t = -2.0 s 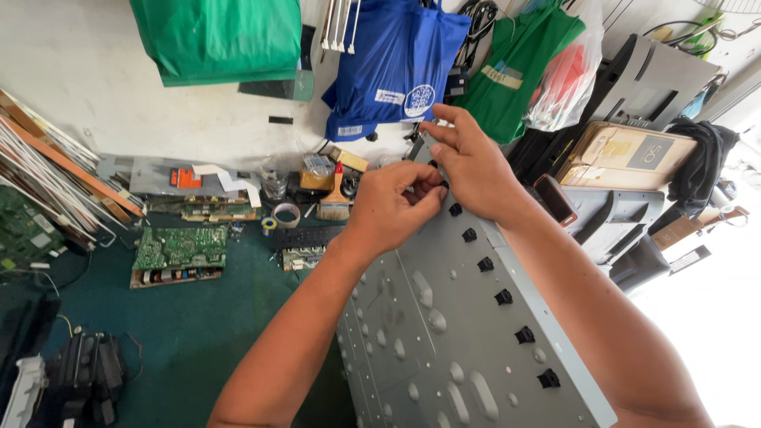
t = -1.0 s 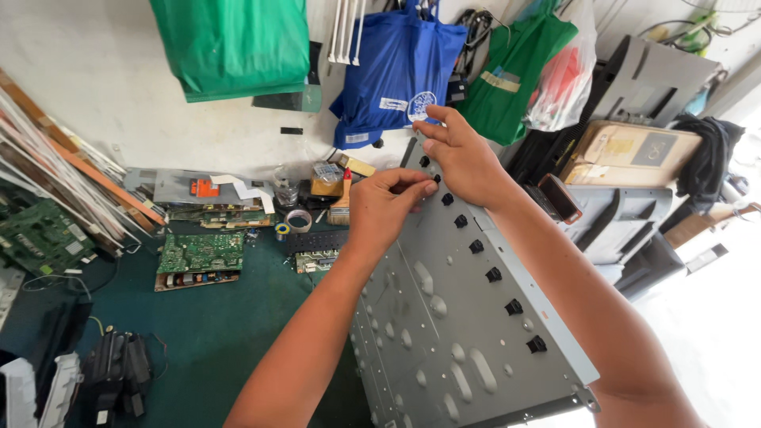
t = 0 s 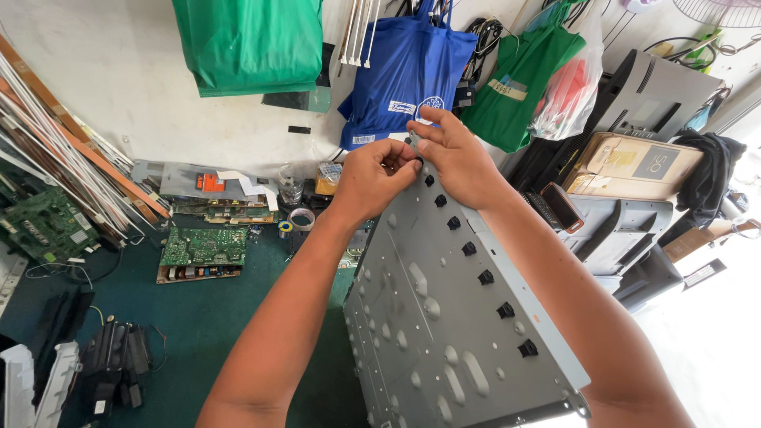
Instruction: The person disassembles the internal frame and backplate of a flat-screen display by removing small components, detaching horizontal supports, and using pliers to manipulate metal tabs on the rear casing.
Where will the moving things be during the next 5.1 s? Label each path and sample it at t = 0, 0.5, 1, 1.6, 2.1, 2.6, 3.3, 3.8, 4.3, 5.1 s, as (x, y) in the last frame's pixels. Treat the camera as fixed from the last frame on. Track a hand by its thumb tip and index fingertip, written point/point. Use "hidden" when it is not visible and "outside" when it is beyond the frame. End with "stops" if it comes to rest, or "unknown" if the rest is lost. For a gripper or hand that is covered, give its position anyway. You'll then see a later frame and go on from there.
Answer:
gray metal display backplate with white lining: (442, 303) (436, 308) (439, 314) (434, 319) (441, 303) (440, 302) (446, 318) (455, 321) (504, 316) (477, 281)
left hand: (420, 171)/(414, 168) (423, 168)/(421, 167) (421, 171)/(419, 166) (412, 173)/(408, 167) (420, 169)/(418, 166) (417, 172)/(416, 169) (399, 154)/(398, 140) (382, 171)/(384, 162) (413, 202)/(387, 173) (517, 340)/(479, 303)
right hand: (425, 153)/(424, 117) (426, 155)/(422, 115) (427, 155)/(427, 114) (415, 157)/(415, 122) (425, 155)/(421, 121) (424, 157)/(419, 122) (423, 169)/(427, 119) (615, 218)/(577, 176) (569, 364)/(564, 349) (483, 195)/(459, 169)

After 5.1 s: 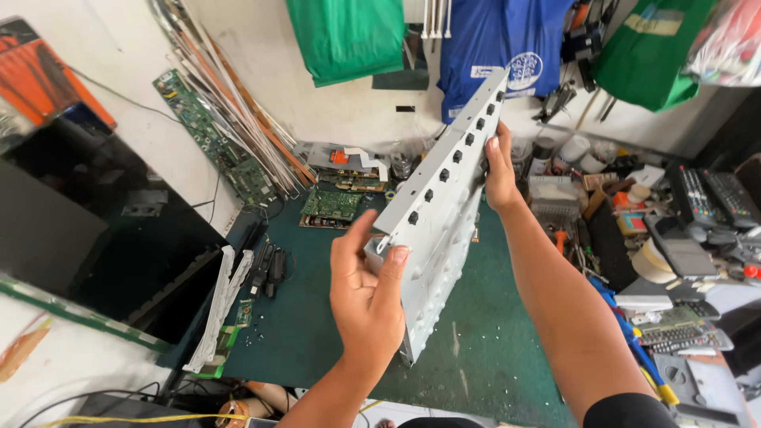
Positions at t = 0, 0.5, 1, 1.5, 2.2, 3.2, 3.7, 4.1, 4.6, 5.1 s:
gray metal display backplate with white lining: (442, 226) (455, 219) (467, 213) (475, 200) (466, 212) (567, 261) (611, 376) (593, 383) (530, 353) (396, 329)
left hand: (398, 259)/(373, 223) (426, 255)/(410, 219) (439, 268)/(427, 225) (445, 274)/(429, 230) (430, 267)/(416, 223) (509, 280)/(525, 256) (425, 314)/(423, 309) (424, 327)/(429, 326) (361, 325)/(366, 315) (282, 325)/(287, 319)
right hand: (496, 146)/(488, 123) (479, 242)/(478, 230) (463, 246)/(466, 236) (464, 246)/(464, 241) (478, 230)/(481, 218) (669, 321)/(623, 300) outside outside outside (520, 367)/(519, 363)

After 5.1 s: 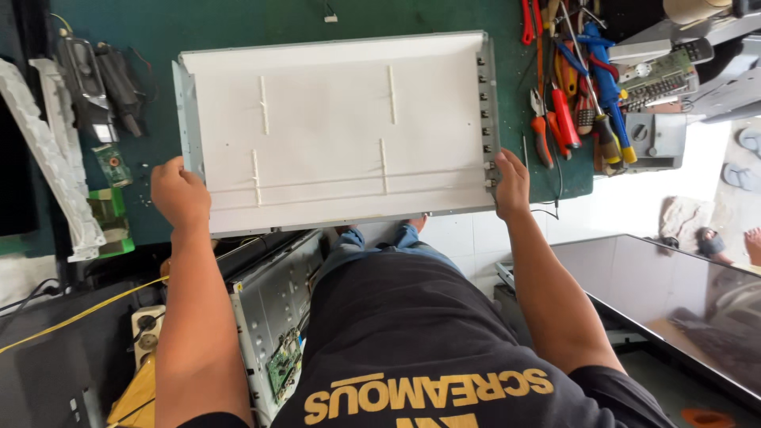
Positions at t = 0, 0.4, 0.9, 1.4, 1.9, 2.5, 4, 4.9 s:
left hand: (180, 173)/(183, 163) (197, 183)/(192, 170) (373, 193)/(374, 189) (389, 187)/(393, 182) (394, 187)/(398, 185) (394, 178)/(394, 177) (390, 192)/(391, 190) (392, 194)/(390, 194)
right hand: (499, 161)/(495, 154) (494, 160)/(491, 156) (510, 185)/(512, 175) (524, 203)/(524, 193) (525, 196)/(524, 189) stops

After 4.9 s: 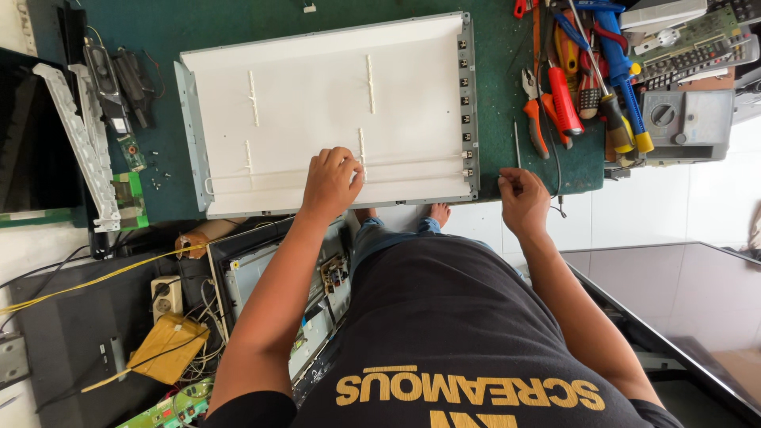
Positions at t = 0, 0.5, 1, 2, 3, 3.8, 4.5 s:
thin U-shaped backlight tube: (335, 172) (333, 174) (333, 173) (334, 177) (320, 169) (311, 172) (310, 173)
left hand: (359, 181)/(357, 180) (363, 190)/(363, 189) (364, 188)/(361, 187) (242, 186)/(243, 184) (233, 176)/(233, 176) (236, 174)/(233, 179) (238, 183)/(228, 190)
right hand: (503, 186)/(504, 179) (503, 186)/(502, 179) (503, 187)/(503, 180) (509, 189)/(509, 180) (439, 289)/(445, 283) (444, 282)/(454, 278) (447, 288)/(456, 284)

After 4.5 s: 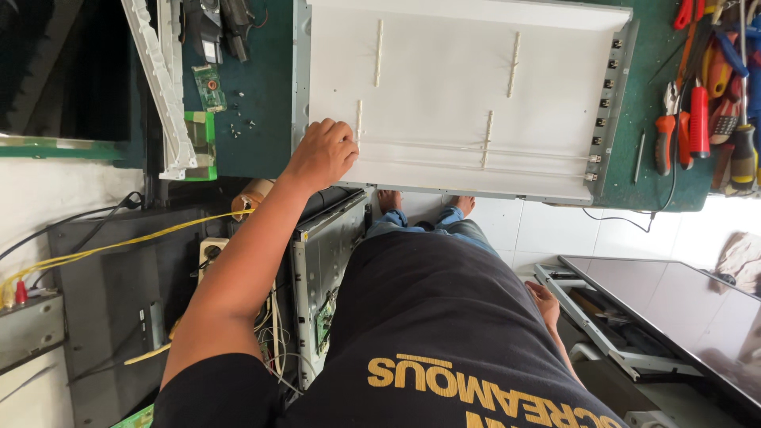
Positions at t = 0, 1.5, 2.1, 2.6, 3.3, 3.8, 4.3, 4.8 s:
thin U-shaped backlight tube: (449, 156) (449, 155) (458, 155) (473, 158) (472, 160) (455, 159) (460, 160) (450, 163)
left hand: (361, 153)/(349, 159) (372, 169)/(370, 164) (495, 177)/(493, 174) (500, 181)/(497, 179) (461, 179)/(463, 173) (452, 174)/(452, 174) stops
right hand: (525, 287)/(528, 284) (527, 281)/(532, 279) (549, 293)/(552, 290) (573, 279)/(573, 277) (623, 215)/(626, 209) (599, 193)/(605, 184) (601, 203)/(606, 192) (642, 187)/(635, 178)

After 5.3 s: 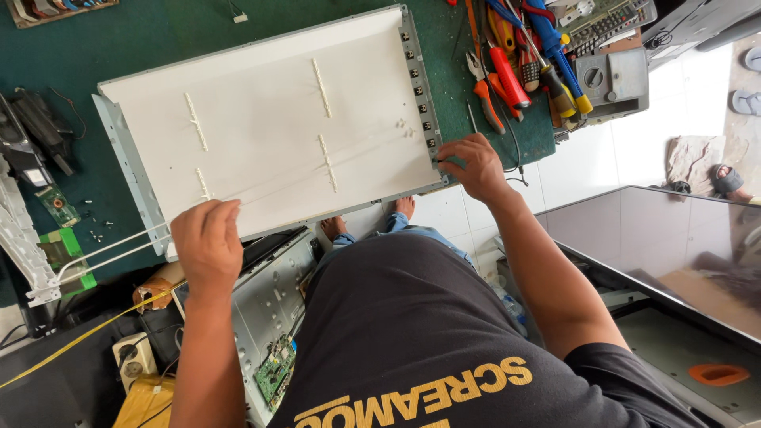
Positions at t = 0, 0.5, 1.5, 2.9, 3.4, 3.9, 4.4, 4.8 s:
thin U-shaped backlight tube: (238, 200) (241, 197) outside outside outside outside hidden hidden
left hand: (236, 216)/(238, 209) (227, 217)/(227, 210) (126, 175)/(141, 147) outside outside outside (242, 180)/(255, 196) (345, 213)/(345, 232)
right hand: (438, 170)/(438, 162) (432, 172)/(431, 160) (351, 196)/(343, 189) unknown

